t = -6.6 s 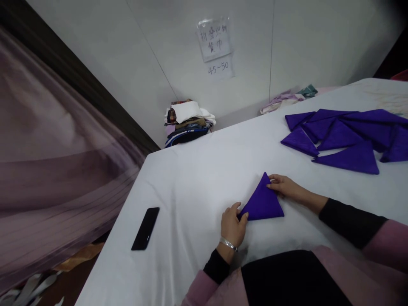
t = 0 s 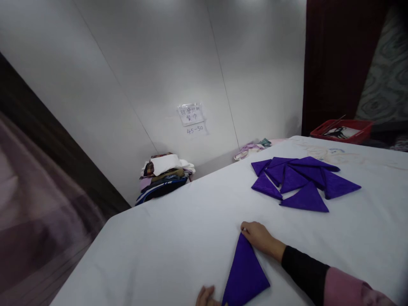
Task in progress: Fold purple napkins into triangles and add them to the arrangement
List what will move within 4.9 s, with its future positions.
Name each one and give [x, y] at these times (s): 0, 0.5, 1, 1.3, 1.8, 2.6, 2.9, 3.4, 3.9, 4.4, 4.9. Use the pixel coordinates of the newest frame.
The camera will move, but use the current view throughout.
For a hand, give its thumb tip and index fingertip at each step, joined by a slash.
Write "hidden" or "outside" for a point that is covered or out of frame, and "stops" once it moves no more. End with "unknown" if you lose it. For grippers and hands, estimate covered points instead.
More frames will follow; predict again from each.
purple folded napkin: [245, 275] [249, 275] [250, 275] [250, 274] [252, 273] [249, 267] [250, 270] [253, 273] [250, 268] [253, 273] [252, 270]
right hand: [244, 232]/[242, 232] [246, 232]/[244, 233] [246, 232]/[246, 234] [247, 232]/[246, 234] [246, 232]/[246, 233] [232, 284]/[224, 260] [235, 275]/[228, 251] [237, 251]/[230, 235] [236, 294]/[224, 261] [241, 252]/[234, 233] [246, 245]/[247, 234]

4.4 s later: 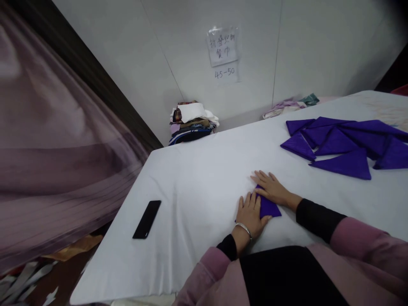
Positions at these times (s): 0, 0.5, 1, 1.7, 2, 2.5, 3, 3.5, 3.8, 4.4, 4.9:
purple folded napkin: [263, 203] [263, 202] [263, 201] [252, 177] [247, 195] stops
left hand: [272, 217]/[260, 197] [272, 217]/[260, 197] [271, 218]/[260, 197] [234, 187]/[237, 184] [236, 200]/[240, 198] [263, 214]/[258, 198] [226, 208]/[225, 199] [218, 205]/[221, 203] [217, 206]/[221, 204] [220, 207]/[221, 203] [214, 205]/[219, 202]
right hand: [256, 189]/[252, 177] [263, 185]/[264, 180] [258, 184]/[258, 184] [261, 180]/[257, 176] [267, 204]/[259, 204] [274, 215]/[260, 210] [278, 227]/[261, 210] [277, 226]/[261, 209] unknown

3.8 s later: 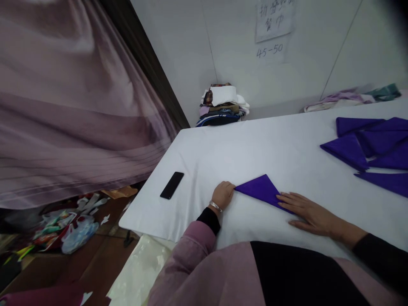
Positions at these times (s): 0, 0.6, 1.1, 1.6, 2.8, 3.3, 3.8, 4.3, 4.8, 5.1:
left hand: [233, 189]/[237, 188] [235, 191]/[237, 188] [230, 188]/[234, 187] [281, 207]/[276, 188] [275, 204]/[278, 186] [274, 206]/[274, 185] [251, 189]/[241, 175] [264, 195]/[256, 178] [269, 193]/[266, 177] [268, 193]/[263, 177]

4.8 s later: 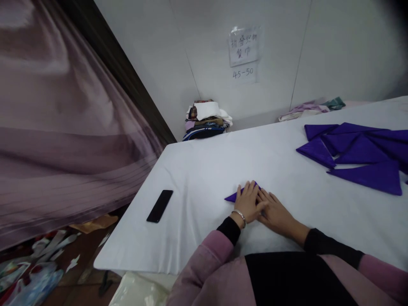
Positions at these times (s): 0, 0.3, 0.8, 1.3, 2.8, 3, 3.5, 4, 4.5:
left hand: [261, 200]/[255, 185] [260, 201]/[253, 185] [236, 190]/[227, 181] [263, 204]/[254, 188] [255, 202]/[250, 187] [252, 201]/[249, 187] [253, 187]/[250, 181] [253, 187]/[250, 186] [254, 178]/[250, 178]
right hand: [254, 215]/[253, 193] [254, 216]/[253, 194] [254, 216]/[253, 195] [260, 219]/[257, 196] [270, 220]/[262, 192] [278, 224]/[268, 196] [276, 223]/[266, 197] [267, 206]/[263, 180] [270, 191]/[260, 179]

